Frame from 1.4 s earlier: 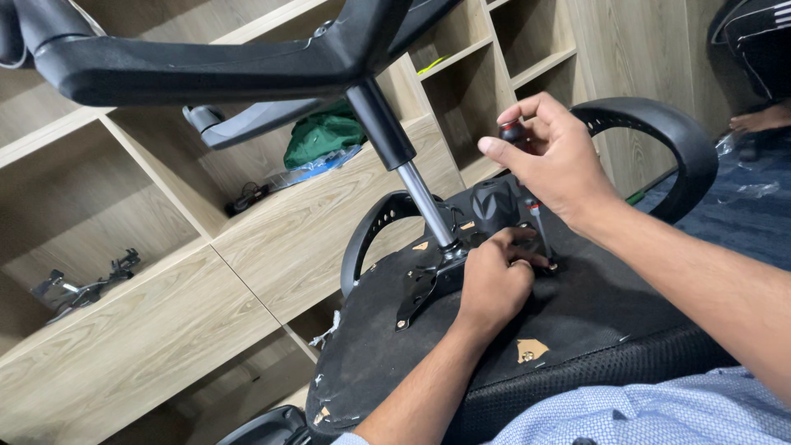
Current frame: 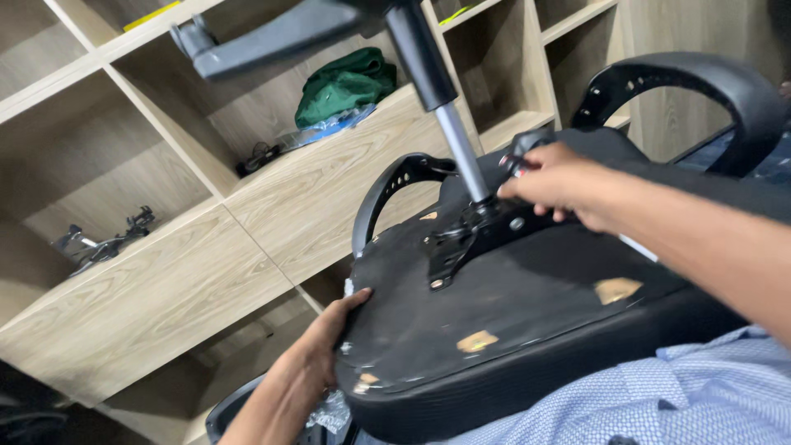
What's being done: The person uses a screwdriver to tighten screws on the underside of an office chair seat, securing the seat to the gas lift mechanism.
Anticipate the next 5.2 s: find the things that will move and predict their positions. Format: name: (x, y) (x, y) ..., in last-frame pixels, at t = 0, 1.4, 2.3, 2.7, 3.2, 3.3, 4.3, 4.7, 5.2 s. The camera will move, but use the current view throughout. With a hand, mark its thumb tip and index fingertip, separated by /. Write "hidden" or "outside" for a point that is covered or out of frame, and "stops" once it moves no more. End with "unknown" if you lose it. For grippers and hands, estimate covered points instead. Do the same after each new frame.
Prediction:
red and black screwdriver: (581, 215) (585, 205) (565, 147) (571, 150) (580, 154) (580, 154) (577, 165) (575, 162) (578, 158)
black office chair: (488, 216) (498, 213) (516, 219) stops
left hand: (367, 294)/(387, 317) (352, 289)/(372, 302) (389, 293)/(365, 261) (589, 224)/(596, 215) (626, 245)/(616, 231) (630, 244)/(618, 229) (633, 248)/(616, 241) (636, 252)/(613, 250) (629, 252)/(615, 239)
right hand: (499, 193)/(516, 194) (516, 190)/(525, 199) (508, 81)/(520, 109) (533, 44)/(526, 87) (532, 53)/(528, 95) (535, 54)/(530, 96) (515, 87)/(516, 84) (530, 69)/(518, 80) (530, 75)/(531, 77)

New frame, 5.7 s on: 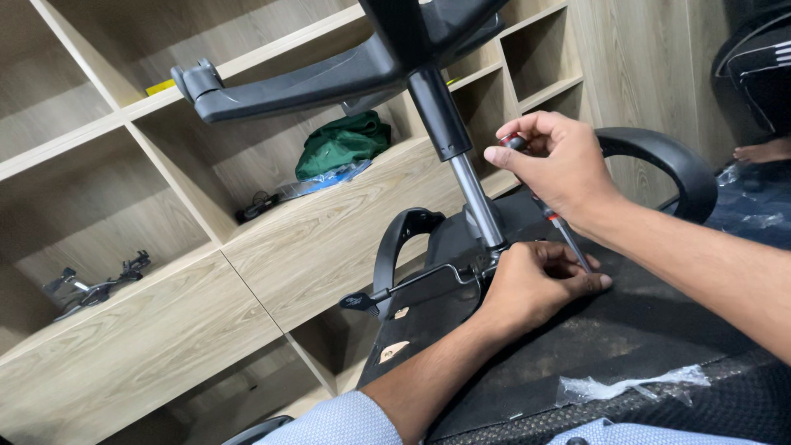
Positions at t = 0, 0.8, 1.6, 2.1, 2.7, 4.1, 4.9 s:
right hand: (494, 153)/(500, 140) (532, 122)/(517, 129) (531, 124)/(521, 128) (507, 139)/(510, 131) (530, 117)/(521, 127) (502, 137)/(508, 131) (520, 125)/(515, 122)

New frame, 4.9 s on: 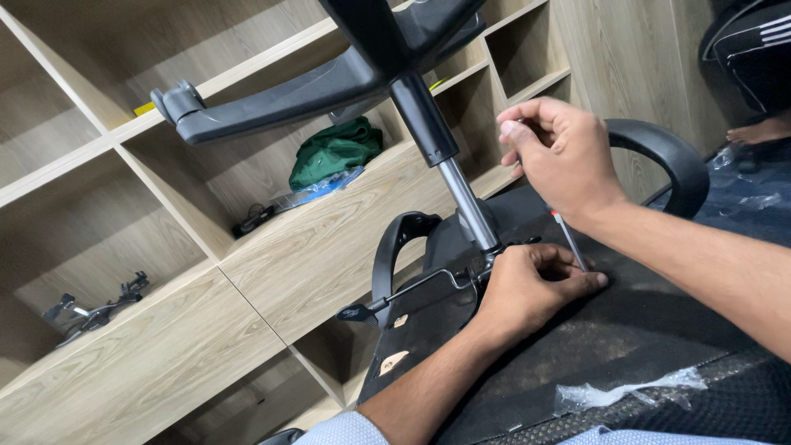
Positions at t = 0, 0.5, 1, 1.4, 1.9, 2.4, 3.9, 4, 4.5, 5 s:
right hand: (507, 127)/(502, 124) (490, 143)/(490, 139) (486, 146)/(491, 140) (505, 128)/(499, 135) (518, 118)/(511, 121) (503, 136)/(501, 132) (503, 130)/(502, 135) (494, 142)/(497, 137) (506, 131)/(503, 134) (532, 118)/(521, 123)

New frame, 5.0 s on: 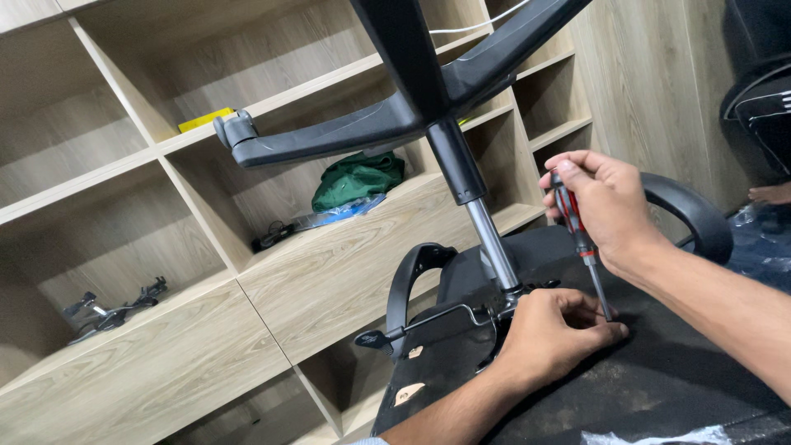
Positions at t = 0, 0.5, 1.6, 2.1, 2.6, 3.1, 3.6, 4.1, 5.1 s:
right hand: (559, 164)/(547, 167) (543, 172)/(537, 171) (522, 181)/(521, 175) (523, 182)/(527, 177) (534, 169)/(530, 176) (544, 165)/(540, 171) (537, 171)/(532, 172) (527, 175)/(517, 174) (514, 182)/(516, 177)

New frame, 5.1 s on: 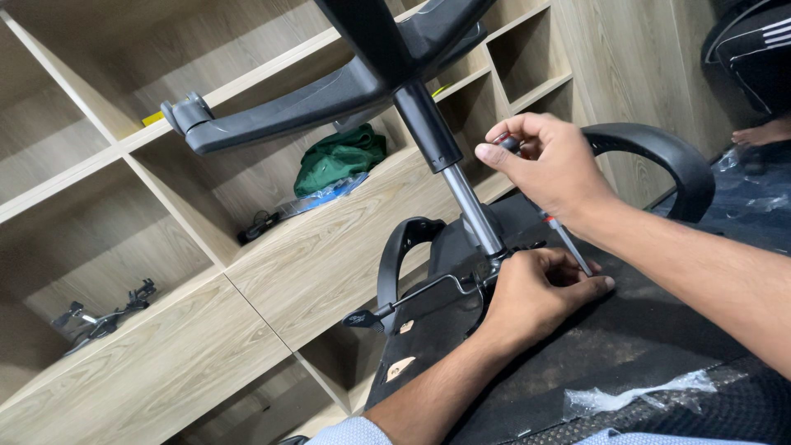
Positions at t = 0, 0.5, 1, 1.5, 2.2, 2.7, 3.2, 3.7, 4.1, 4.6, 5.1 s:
right hand: (486, 150)/(489, 145) (527, 114)/(506, 130) (510, 124)/(502, 133) (498, 138)/(500, 129) (507, 133)/(505, 131) (510, 123)/(508, 134) (519, 118)/(513, 128) (516, 123)/(507, 131) (511, 123)/(519, 125) (514, 122)/(497, 137) (503, 129)/(512, 138)

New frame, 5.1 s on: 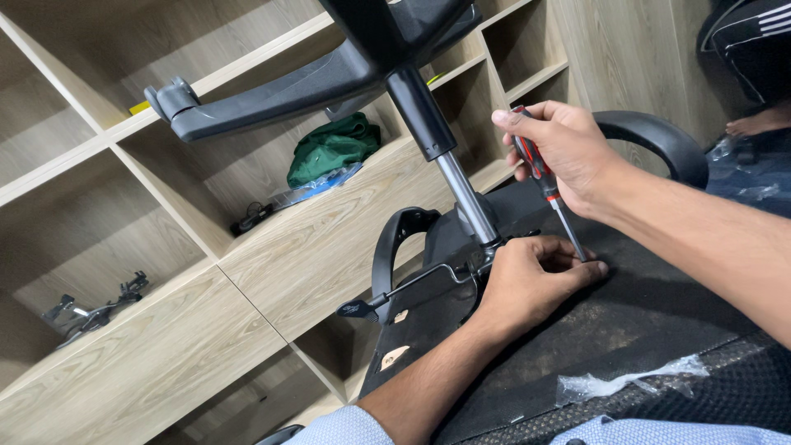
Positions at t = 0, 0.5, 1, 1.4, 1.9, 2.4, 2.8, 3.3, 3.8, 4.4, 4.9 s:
right hand: (501, 114)/(510, 124) (493, 114)/(487, 140) (489, 120)/(495, 141) (506, 105)/(498, 135) (506, 105)/(504, 135) (497, 111)/(502, 134) (498, 111)/(496, 136) (496, 110)/(505, 131) (506, 104)/(497, 132) (501, 107)/(506, 124) (507, 102)/(500, 132)

